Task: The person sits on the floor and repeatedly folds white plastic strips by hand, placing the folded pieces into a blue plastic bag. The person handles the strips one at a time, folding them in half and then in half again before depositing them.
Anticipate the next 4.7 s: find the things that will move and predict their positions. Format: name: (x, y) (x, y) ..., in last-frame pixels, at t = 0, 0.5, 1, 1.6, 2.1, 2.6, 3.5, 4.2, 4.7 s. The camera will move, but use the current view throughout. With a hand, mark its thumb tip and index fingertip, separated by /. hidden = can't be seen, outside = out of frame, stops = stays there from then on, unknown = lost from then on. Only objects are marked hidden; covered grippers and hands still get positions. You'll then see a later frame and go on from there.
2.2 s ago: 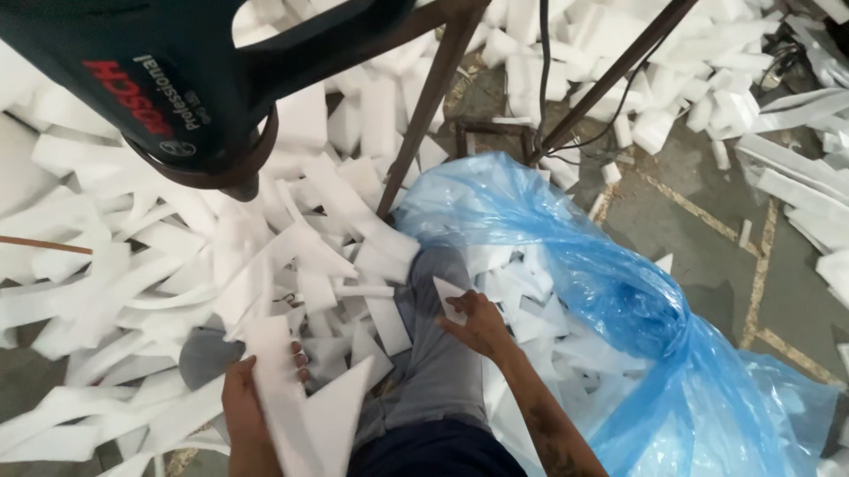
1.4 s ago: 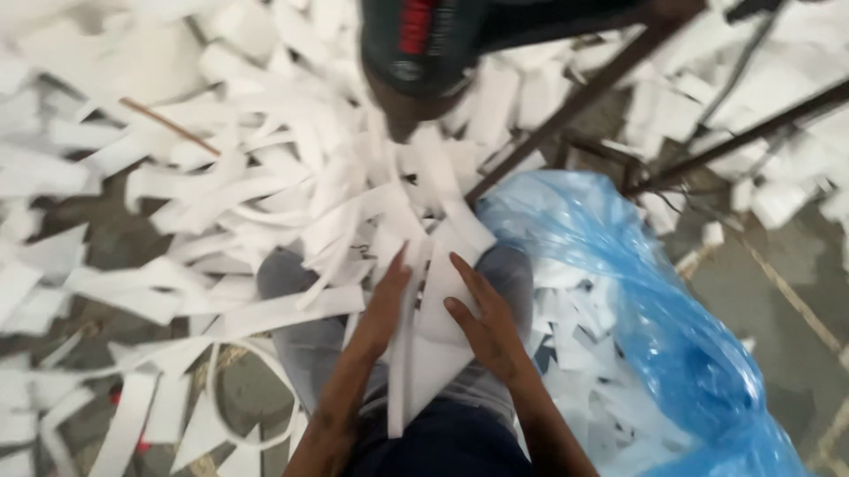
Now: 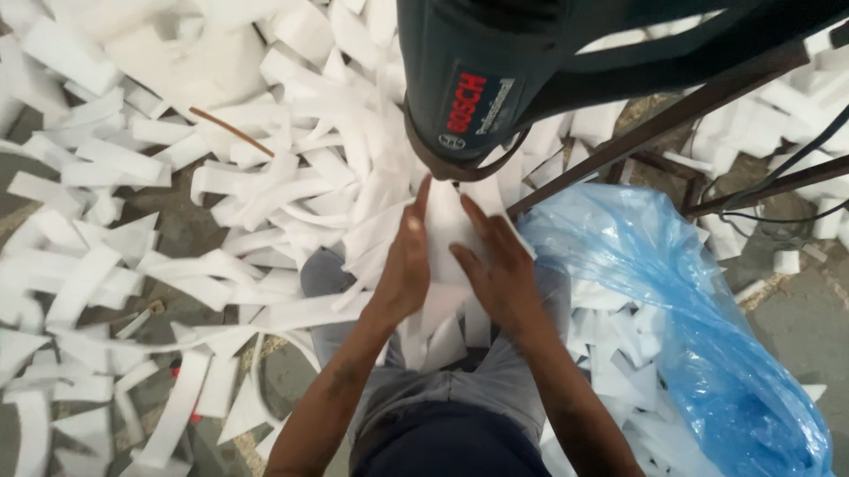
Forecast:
white foam strip with triangular flap: (427, 285) (439, 348) (413, 258) (464, 303) (488, 314) (487, 317) (469, 272) (453, 266) (454, 262)
white foam triangle: (448, 245) (451, 297) (443, 241) (510, 261) hidden hidden hidden hidden hidden
left hand: (413, 219)/(425, 177) (432, 309)/(424, 271) (369, 272)/(366, 258) (433, 314)/(427, 285) (471, 331)/(468, 278) (482, 338)/(475, 269) (458, 283)/(449, 224) (448, 279)/(451, 226) (428, 284)/(435, 262)
right hand: (455, 249)/(468, 199) (462, 301)/(457, 266) (467, 323)/(499, 279) (514, 299)/(581, 258) (516, 287)/(522, 230) (516, 288)/(506, 238) (488, 238)/(484, 204) (472, 242)/(465, 199) (504, 248)/(472, 240)

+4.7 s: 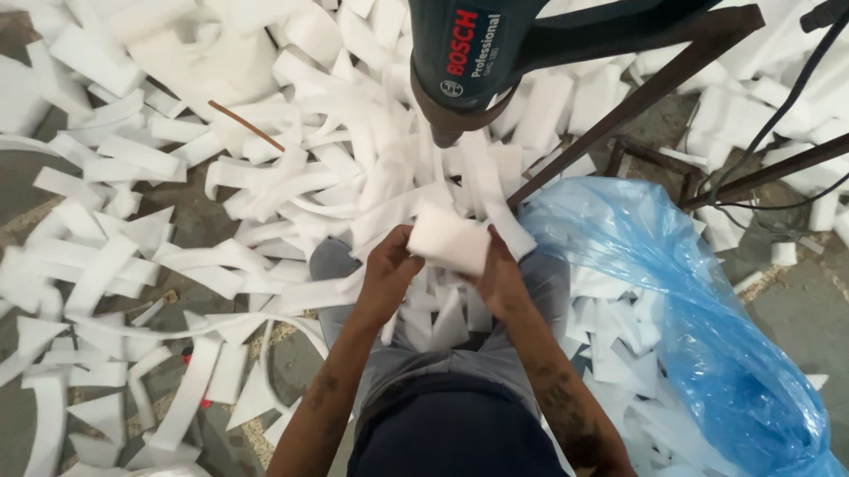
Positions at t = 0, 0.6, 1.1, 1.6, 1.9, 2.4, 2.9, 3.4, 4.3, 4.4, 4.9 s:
white foam strip with triangular flap: (448, 240) (458, 288) (468, 280) (448, 263) (436, 212) (439, 250) (439, 266) hidden hidden hidden hidden
long white foam strip: hidden hidden hidden hidden hidden hidden hidden hidden (412, 254) (417, 255) (460, 362)
white foam wedge: hidden hidden hidden hidden hidden hidden hidden hidden (437, 220) (481, 232) (439, 290)
left hand: (423, 258)/(429, 238) (444, 280)/(446, 241) (456, 273)/(462, 240) (433, 246)/(435, 220) (420, 181)/(422, 163) (432, 249)/(433, 220) (421, 251)/(394, 225) (414, 261)/(397, 249) (429, 257)/(415, 235) (404, 259)/(404, 238) (421, 258)/(441, 254)
right hand: (496, 228)/(466, 223) (490, 254)/(476, 223) (502, 254)/(497, 218) (480, 226)/(466, 198) (465, 173)/(452, 148) (464, 222)/(456, 193) (475, 244)/(467, 223) (733, 339)/(749, 336) (434, 223)/(453, 185) (469, 241)/(481, 205) (473, 327)/(465, 273)

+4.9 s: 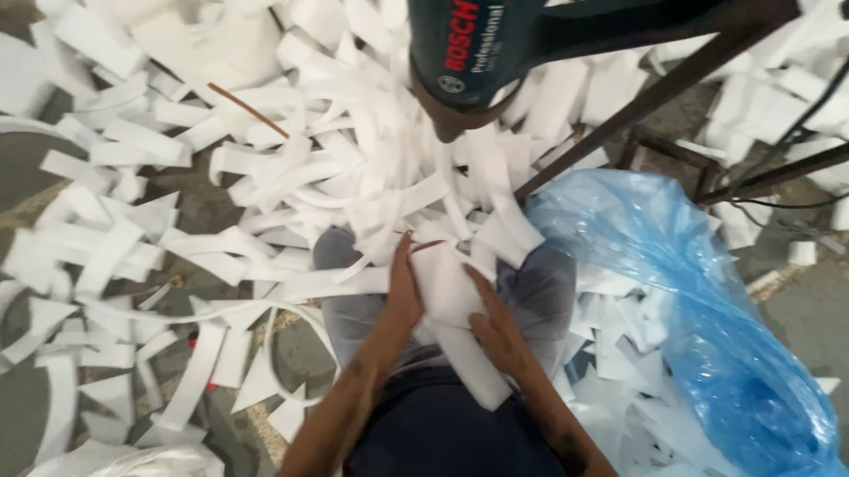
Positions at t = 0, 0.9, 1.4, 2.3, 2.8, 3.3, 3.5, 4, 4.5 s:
long white foam strip: (464, 358) (437, 331) (425, 287) (417, 319) (399, 263) (349, 303) (352, 306) (356, 305) (377, 311)
white foam wedge: (444, 285) (475, 277) (453, 238) (449, 276) (411, 300) (386, 316) (388, 321) (393, 323) (415, 329)
left hand: (427, 251)/(447, 247) (442, 232)/(467, 214) (390, 187)/(452, 181) (419, 250)/(444, 216) (375, 224)/(391, 220) (343, 239)/(373, 243) (348, 244)/(376, 246) (354, 241)/(382, 244) (372, 246)/(399, 246)
right hand: (479, 324)/(472, 268) (478, 288)/(485, 240) (458, 242)/(467, 200) (446, 288)/(454, 236) (453, 281)/(439, 249) (569, 299)/(592, 279) (592, 345)/(632, 344) (592, 372)/(663, 385) (579, 370)/(608, 361)

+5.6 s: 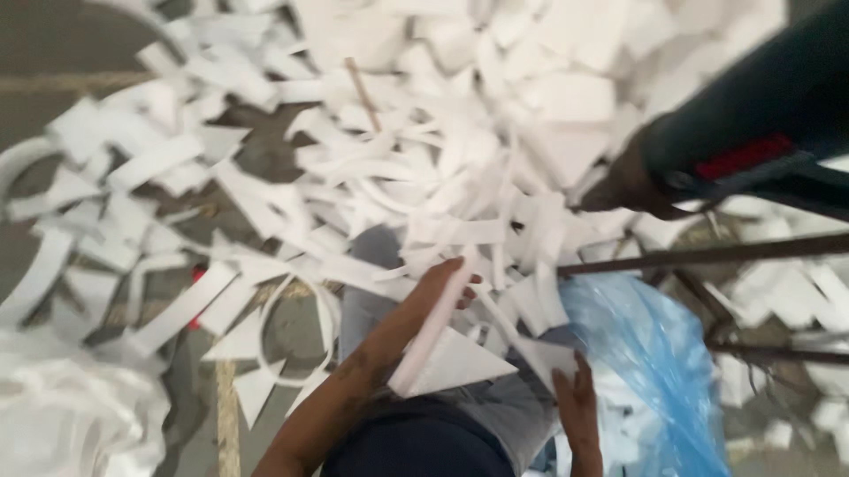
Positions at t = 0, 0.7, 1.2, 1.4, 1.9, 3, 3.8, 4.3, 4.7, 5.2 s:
long white foam strip: (435, 322) (436, 348) (444, 347) (447, 349) (453, 311) (439, 323) (516, 316) (518, 348) (519, 347) (501, 315)
white foam wedge: (458, 363) (451, 382) (461, 395) (467, 398) (475, 367) (459, 356) (482, 302) hidden hidden hidden
white foam triangle: (544, 355) (478, 313) (503, 329) (503, 330) (498, 287) (492, 308) (551, 304) hidden hidden hidden
left hand: (459, 257)/(475, 264) (474, 265)/(473, 247) (491, 278)/(503, 272) (490, 283)/(501, 272) (466, 228)/(505, 238) (488, 279)/(475, 238) (466, 294)/(467, 270) (519, 333)/(522, 315) (519, 332)/(530, 311) (499, 293)/(506, 273)
right hand: (555, 368)/(575, 350) (475, 356)/(489, 296) (508, 341)/(530, 301) (503, 343)/(531, 300) (496, 298)/(518, 258) (521, 307)/(539, 276) (577, 334)/(613, 319) (551, 335)/(557, 301) (549, 328)/(547, 299) (548, 286)/(532, 267)

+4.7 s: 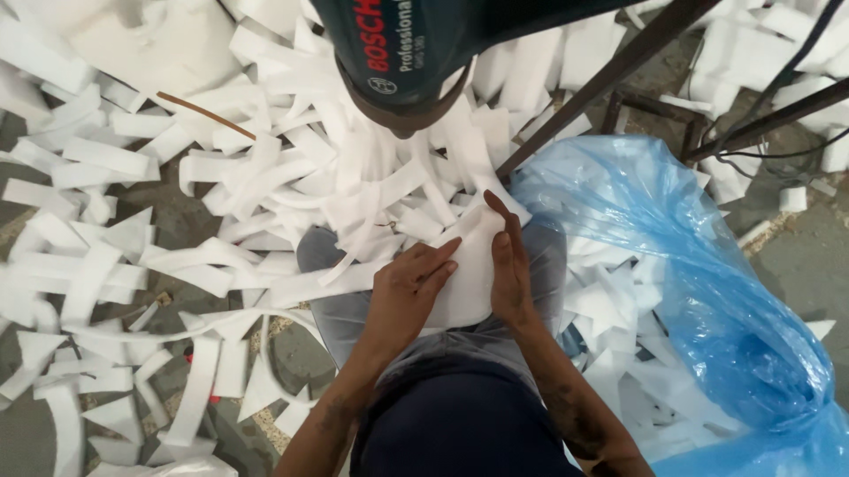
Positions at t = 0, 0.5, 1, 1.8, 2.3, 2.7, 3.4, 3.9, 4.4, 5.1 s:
long white foam strip: (467, 276) (440, 253) (413, 200) (401, 237) (381, 268) (458, 262) (460, 255) (422, 212) (424, 246) (396, 259)
left hand: (454, 266)/(457, 238) (420, 236)/(421, 212) (387, 170)/(387, 147) (374, 233)/(373, 216) (358, 256)/(365, 247) (439, 271)/(440, 228) (446, 267)/(447, 220) (395, 198)/(398, 162) (410, 246)/(416, 209) (391, 256)/(399, 250)
right hand: (488, 242)/(480, 211) (471, 199)/(451, 188) (447, 134)/(421, 132) (430, 260)/(449, 216) (446, 290)/(449, 242) (485, 249)/(490, 211) (487, 233)/(476, 192) (450, 174)/(434, 147) (444, 220)/(441, 178) (421, 268)/(419, 229)

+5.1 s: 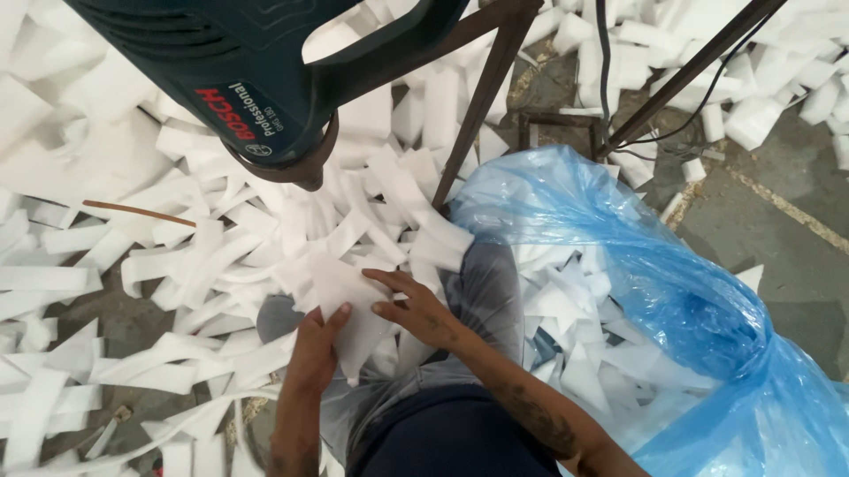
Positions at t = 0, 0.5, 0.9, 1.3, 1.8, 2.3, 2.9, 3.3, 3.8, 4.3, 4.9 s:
long white foam strip: (350, 307) (440, 286) hidden hidden hidden hidden hidden hidden hidden hidden hidden
long white foam strip: (263, 364) (263, 364) (263, 364) (291, 389) (253, 305) (335, 370) (351, 380) (349, 366) (306, 382) (293, 367) (269, 271)
flat white foam piece: hidden hidden hidden hidden (557, 289) (447, 272) (397, 292) (402, 293) (409, 294) (405, 293) (366, 230)
left hand: (345, 306)/(354, 298) (350, 298)/(332, 283) (368, 336)/(341, 296) (370, 329)/(349, 322) (288, 309)/(248, 305) (350, 288)/(362, 276) (366, 272)/(382, 267) (369, 268)/(393, 258) (366, 259)/(392, 239) (344, 252)/(388, 233) (250, 189)/(328, 161)
right hand: (374, 309)/(366, 273) (472, 295)/(471, 265) outside/(821, 350) (520, 318)/(560, 314) (530, 288)/(545, 290) (471, 292)/(471, 245) (423, 322)/(395, 293) (410, 307)/(416, 266) (418, 309)/(411, 263) (409, 302)/(404, 254) (368, 228)/(363, 189)

